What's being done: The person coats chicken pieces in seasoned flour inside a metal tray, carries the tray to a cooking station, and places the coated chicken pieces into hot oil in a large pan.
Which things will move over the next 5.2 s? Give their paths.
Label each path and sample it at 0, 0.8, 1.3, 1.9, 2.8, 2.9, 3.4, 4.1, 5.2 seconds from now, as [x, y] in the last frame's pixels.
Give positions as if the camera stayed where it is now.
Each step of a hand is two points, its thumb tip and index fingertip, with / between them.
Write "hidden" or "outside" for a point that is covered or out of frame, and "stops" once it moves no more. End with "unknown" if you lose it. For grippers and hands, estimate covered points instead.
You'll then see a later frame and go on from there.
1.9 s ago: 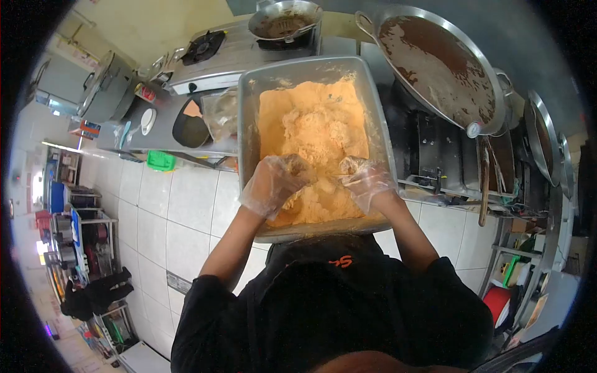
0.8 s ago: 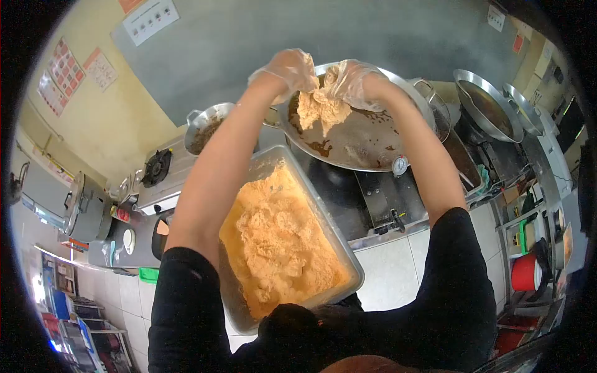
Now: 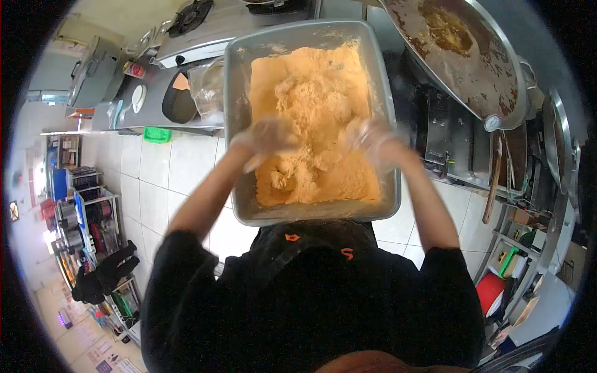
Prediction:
flour-coated chicken piece: hidden [291, 179] [287, 182] [280, 186] [282, 183] [282, 181] [276, 177] [269, 175] outside
flour-coated chicken piece: hidden [314, 180] [317, 179] [342, 166] [346, 167] [343, 167] [343, 167] [348, 163] [495, 29]
left hand: [301, 145]/[296, 129] [296, 196]/[291, 180] [293, 193]/[288, 184] [285, 192]/[277, 169] [282, 186]/[281, 175] [278, 183]/[279, 170] [271, 174]/[273, 166] [272, 185]/[266, 176] outside
right hand: [362, 141]/[362, 133] [330, 188]/[331, 180] [327, 187]/[322, 171] [351, 169]/[351, 152] [349, 174]/[353, 161] [349, 172]/[351, 159] [341, 173]/[349, 163] [343, 168]/[353, 159] [500, 15]/[505, 22]

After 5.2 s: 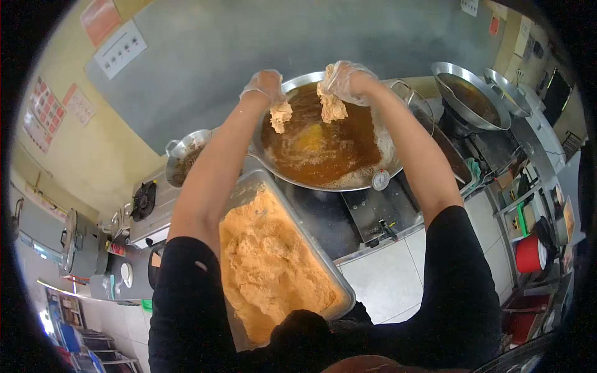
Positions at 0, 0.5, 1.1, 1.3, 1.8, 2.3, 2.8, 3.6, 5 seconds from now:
flour-coated chicken piece: hidden hidden hidden hidden hidden [270, 323] [263, 320] [281, 318] [266, 307]
flour-coated chicken piece: hidden hidden hidden [274, 302] [302, 304] [296, 309] [301, 308] [294, 297] [292, 294]
left hand: [282, 94]/[275, 87] [260, 132]/[252, 127] [269, 297]/[263, 304] [264, 304]/[257, 301] [272, 310]/[254, 296] [272, 326]/[268, 315] [267, 314]/[263, 302] [282, 313]/[275, 306] [265, 305]/[259, 303]
right hand: [325, 87]/[337, 86] [312, 128]/[312, 121] [274, 313]/[273, 297] [286, 305]/[281, 291] [313, 308]/[305, 299] [301, 305]/[301, 298] [313, 306]/[303, 297] [306, 296]/[304, 292] [293, 294]/[298, 291]

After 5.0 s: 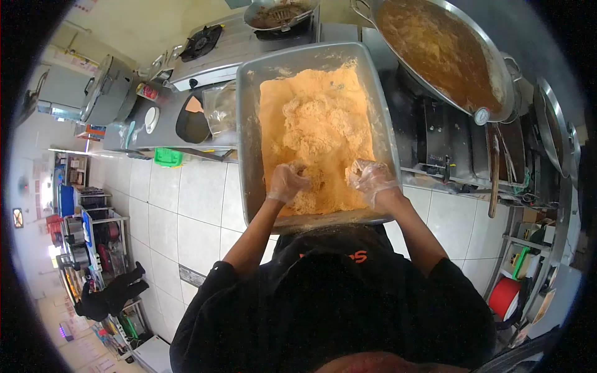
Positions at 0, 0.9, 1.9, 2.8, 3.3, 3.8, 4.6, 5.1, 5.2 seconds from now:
flour-coated chicken piece: [306, 181] [326, 117] [461, 66] hidden hidden hidden hidden hidden hidden
flour-coated chicken piece: [354, 174] [386, 128] [475, 71] hidden hidden hidden hidden hidden hidden
flour-coated chicken piece: hidden hidden hidden hidden hidden hidden [292, 186] [286, 164] [286, 164]
left hand: [307, 179]/[300, 174] [328, 122]/[331, 106] [464, 47]/[458, 43] [311, 211]/[311, 191] [320, 203]/[319, 195] [316, 194]/[312, 188] [287, 175]/[282, 171] [293, 163]/[283, 161] [295, 167]/[284, 164]
right hand: [357, 174]/[360, 174] [381, 132]/[390, 130] [481, 63]/[484, 59] [315, 176]/[302, 157] [332, 176]/[329, 161] [348, 177]/[347, 156] [337, 163]/[349, 161] [332, 168]/[339, 164] [333, 170]/[339, 170]

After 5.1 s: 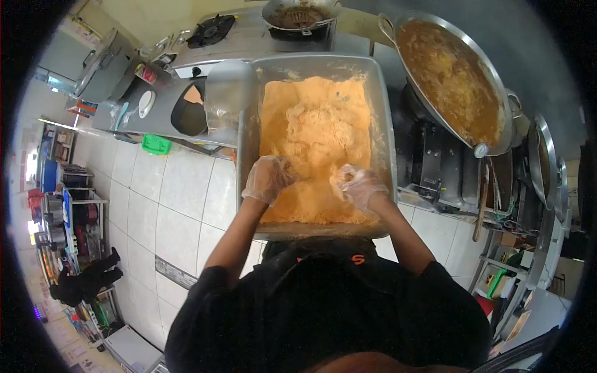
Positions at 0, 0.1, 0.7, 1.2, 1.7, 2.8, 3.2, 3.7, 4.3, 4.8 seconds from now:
flour-coated chicken piece: [291, 173] [291, 173] [433, 50] [431, 50] hidden hidden hidden hidden hidden hidden
flour-coated chicken piece: [339, 181] [339, 183] [464, 103] [490, 93] hidden hidden hidden hidden hidden hidden
flour-coated chicken piece: hidden hidden hidden hidden hidden [320, 192] hidden hidden hidden [338, 189]
left hand: [298, 173]/[287, 169] [299, 177]/[288, 172] [440, 31]/[425, 12] [445, 38]/[437, 27] [407, 62]/[397, 55] [308, 207]/[306, 195] [304, 209]/[306, 199] [306, 201]/[303, 192] [320, 190]/[318, 181] [290, 207]/[288, 199]
right hand: [336, 183]/[343, 178] [337, 184]/[342, 184] [477, 102]/[478, 97] [490, 86]/[491, 85] [450, 88]/[448, 76] [332, 205]/[328, 194] [333, 205]/[333, 197] [332, 208]/[332, 205] [351, 203]/[350, 196] [347, 206]/[346, 202]

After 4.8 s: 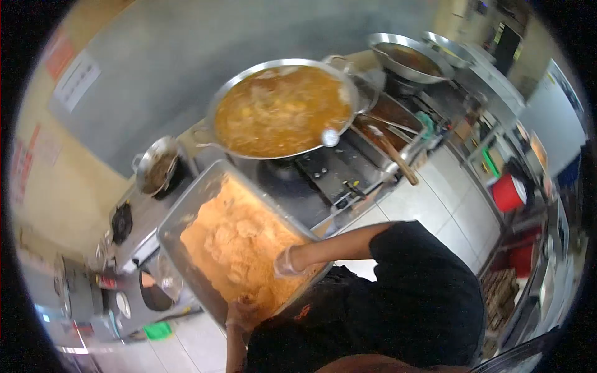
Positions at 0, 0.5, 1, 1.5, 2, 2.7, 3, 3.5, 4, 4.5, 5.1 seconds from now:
flour-coated chicken piece: [252, 300] [243, 305] [206, 145] [282, 136] hidden hidden hidden hidden hidden hidden hidden
flour-coated chicken piece: [276, 270] [274, 268] [249, 123] [321, 105] hidden hidden hidden hidden hidden hidden hidden
left hand: [260, 309]/[256, 304] [245, 297]/[240, 299] [198, 148]/[188, 147] [280, 125]/[267, 117] [222, 230]/[213, 223] [275, 294]/[274, 286] [279, 295]/[268, 284] [274, 301]/[270, 292] [262, 301]/[259, 297] [257, 297]/[251, 292] [256, 297]/[250, 295]
right hand: [293, 274]/[291, 272] [274, 269]/[274, 265] [248, 108]/[254, 100] [317, 91]/[320, 86] [239, 197]/[238, 186] [294, 270]/[278, 265] [297, 274]/[290, 271] [294, 275]/[292, 274] [288, 281]/[288, 272] [289, 279]/[285, 272] [288, 271]/[280, 268]

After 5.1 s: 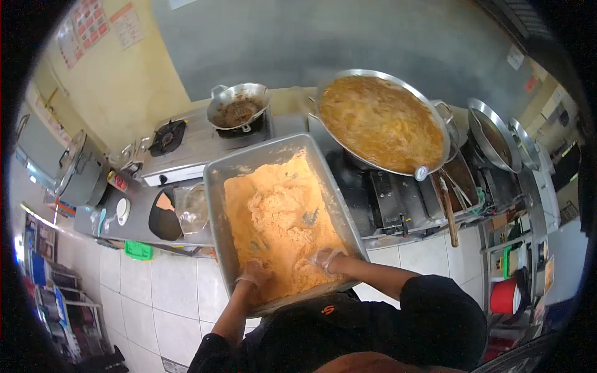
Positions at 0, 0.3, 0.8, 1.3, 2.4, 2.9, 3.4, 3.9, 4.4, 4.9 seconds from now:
flour-coated chicken piece: [267, 278] [270, 282] [264, 269] [258, 249] [346, 96] hidden hidden hidden hidden hidden
flour-coated chicken piece: [308, 267] [310, 260] [309, 258] [306, 245] [398, 98] hidden hidden hidden hidden hidden
flour-coated chicken piece: hidden hidden hidden hidden hidden hidden [272, 231] [283, 277] [282, 280] [278, 273]
flour-coated chicken piece: hidden hidden hidden hidden hidden hidden [298, 259] [308, 267] [303, 267] [303, 255]
left hand: [275, 274]/[268, 268] [274, 271]/[267, 267] [273, 267]/[264, 261] [258, 252]/[255, 243] [354, 86]/[347, 81] [276, 175]/[269, 158] [279, 246]/[266, 234] [284, 282]/[284, 273] [284, 286]/[281, 279] [277, 280]/[272, 272]
right hand: [319, 265]/[312, 259] [314, 269]/[311, 259] [309, 256]/[310, 254] [305, 244]/[307, 240] [398, 96]/[402, 97] [311, 159]/[312, 152] [316, 266]/[298, 255] [321, 268]/[306, 256] [314, 273]/[312, 272] [310, 260]/[301, 251]

